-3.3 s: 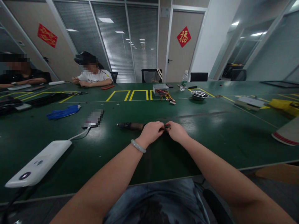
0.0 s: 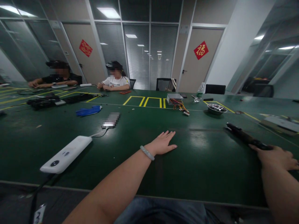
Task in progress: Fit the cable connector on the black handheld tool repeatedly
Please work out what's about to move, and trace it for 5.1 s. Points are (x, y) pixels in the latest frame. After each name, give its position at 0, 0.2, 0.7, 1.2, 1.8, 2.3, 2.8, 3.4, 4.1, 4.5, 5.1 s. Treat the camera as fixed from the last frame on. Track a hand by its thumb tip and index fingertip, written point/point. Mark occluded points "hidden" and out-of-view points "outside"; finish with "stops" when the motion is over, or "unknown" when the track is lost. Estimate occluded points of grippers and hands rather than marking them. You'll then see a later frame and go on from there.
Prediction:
black corded electric screwdriver: (250, 141) (250, 140) (201, 129) (148, 140) (151, 140) stops
right hand: (251, 143)/(269, 142) (252, 143)/(269, 145) (206, 134)/(211, 131) (170, 145)/(170, 133) (182, 149)/(185, 155) (181, 142)/(181, 145) (183, 142)/(183, 142) (184, 143)/(185, 143) (184, 144)/(184, 143) (181, 143)/(182, 142) (183, 141)/(183, 142)

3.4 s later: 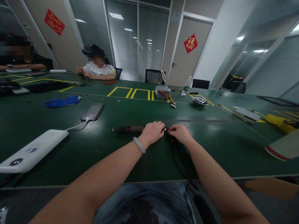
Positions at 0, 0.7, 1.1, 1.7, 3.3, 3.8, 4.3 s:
black corded electric screwdriver: (138, 130) (138, 130) (138, 130) (137, 130) (209, 127) (218, 127) (220, 127)
left hand: (164, 131)/(163, 130) (164, 131)/(163, 130) (163, 131)/(162, 130) (163, 132)/(163, 130) (163, 132)/(163, 121) (162, 131)/(160, 123) (160, 137)/(166, 128)
right hand: (169, 133)/(169, 133) (169, 133)/(169, 133) (166, 133)/(167, 132) (168, 131)/(168, 132) (232, 140)/(234, 142) (213, 129)/(219, 125) (146, 135)/(141, 130)

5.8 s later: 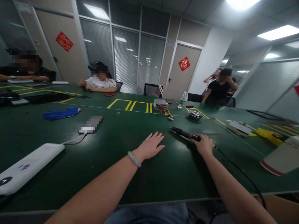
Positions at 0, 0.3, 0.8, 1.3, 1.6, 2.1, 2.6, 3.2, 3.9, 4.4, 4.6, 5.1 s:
black corded electric screwdriver: (191, 136) (142, 140) (138, 140) (139, 141) (140, 140) (141, 141) (140, 141) (140, 140) (140, 140) (140, 140) (140, 140) (178, 138)
left hand: (164, 147)/(165, 137) (163, 140)/(167, 131) (164, 142)/(165, 135) (162, 147)/(161, 144) (162, 146)/(162, 144) (163, 145)/(163, 144) (164, 144)/(163, 143) (163, 144)/(163, 143) (163, 144)/(162, 143) (163, 144)/(163, 140) (163, 145)/(165, 138) (160, 144)/(161, 134)
right hand: (192, 139)/(196, 136) (158, 141)/(156, 137) (166, 149)/(169, 144) (163, 150)/(164, 151) (164, 143)/(165, 144) (169, 143)/(169, 143) (168, 143)/(167, 143) (168, 144)/(167, 144) (167, 143)/(166, 143) (166, 143)/(165, 143) (166, 142)/(165, 141) (202, 145)/(202, 146)

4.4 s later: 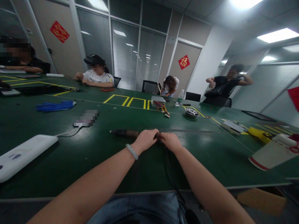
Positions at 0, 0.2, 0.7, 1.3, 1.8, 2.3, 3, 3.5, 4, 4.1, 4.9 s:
black corded electric screwdriver: (135, 134) (135, 134) (173, 134) (204, 140) (205, 140) (205, 140) (205, 139) (167, 130) (133, 134) (134, 133) (138, 135)
left hand: (157, 139)/(158, 135) (158, 140)/(160, 133) (155, 139)/(156, 129) (156, 142)/(155, 133) (152, 144)/(157, 136) (153, 143)/(156, 135) (156, 142)/(156, 133) (159, 134)/(159, 121) (153, 131)/(157, 125) (153, 131)/(157, 126) (161, 142)/(160, 139)
right hand: (161, 138)/(160, 138) (161, 137)/(160, 136) (195, 141)/(196, 142) (203, 141)/(208, 137) (141, 140)/(136, 136) (143, 140)/(139, 136) (203, 140)/(210, 141) (168, 133)/(171, 129) (148, 139)/(149, 129) (156, 139)/(156, 133) (165, 152)/(165, 149)

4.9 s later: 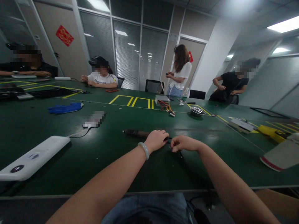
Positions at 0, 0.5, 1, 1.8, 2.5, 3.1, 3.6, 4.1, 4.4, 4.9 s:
black corded electric screwdriver: (146, 135) (146, 135) (147, 135) (147, 136) (164, 134) (214, 141) stops
left hand: (167, 141)/(167, 138) (168, 142)/(167, 139) (169, 141)/(167, 140) (168, 141)/(167, 139) (164, 137)/(164, 129) (161, 138)/(157, 130) (162, 141)/(163, 133) (160, 146)/(165, 137) (165, 144)/(166, 136) (165, 144)/(166, 136)
right hand: (173, 152)/(172, 149) (172, 139)/(173, 138) (173, 141)/(174, 141) (172, 140)/(170, 140) (187, 138)/(187, 138) (239, 161)/(241, 164) (165, 139)/(165, 128) (148, 144)/(144, 138) (173, 132)/(176, 125) (213, 143)/(218, 142)

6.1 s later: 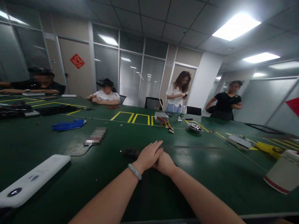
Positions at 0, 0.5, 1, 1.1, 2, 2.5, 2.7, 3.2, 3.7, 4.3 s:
left hand: (162, 150)/(163, 142) (163, 167)/(165, 155) (163, 162)/(165, 152) (163, 162)/(165, 152) (169, 160)/(168, 158) (169, 160)/(168, 158) (169, 160)/(168, 158) (169, 159)/(168, 158) (168, 159)/(167, 158) (168, 160)/(169, 155)
right hand: (152, 164)/(151, 154) (178, 179)/(180, 180) (166, 168)/(166, 167) (169, 172)/(168, 169) (175, 157)/(174, 155) (173, 159)/(172, 158) stops

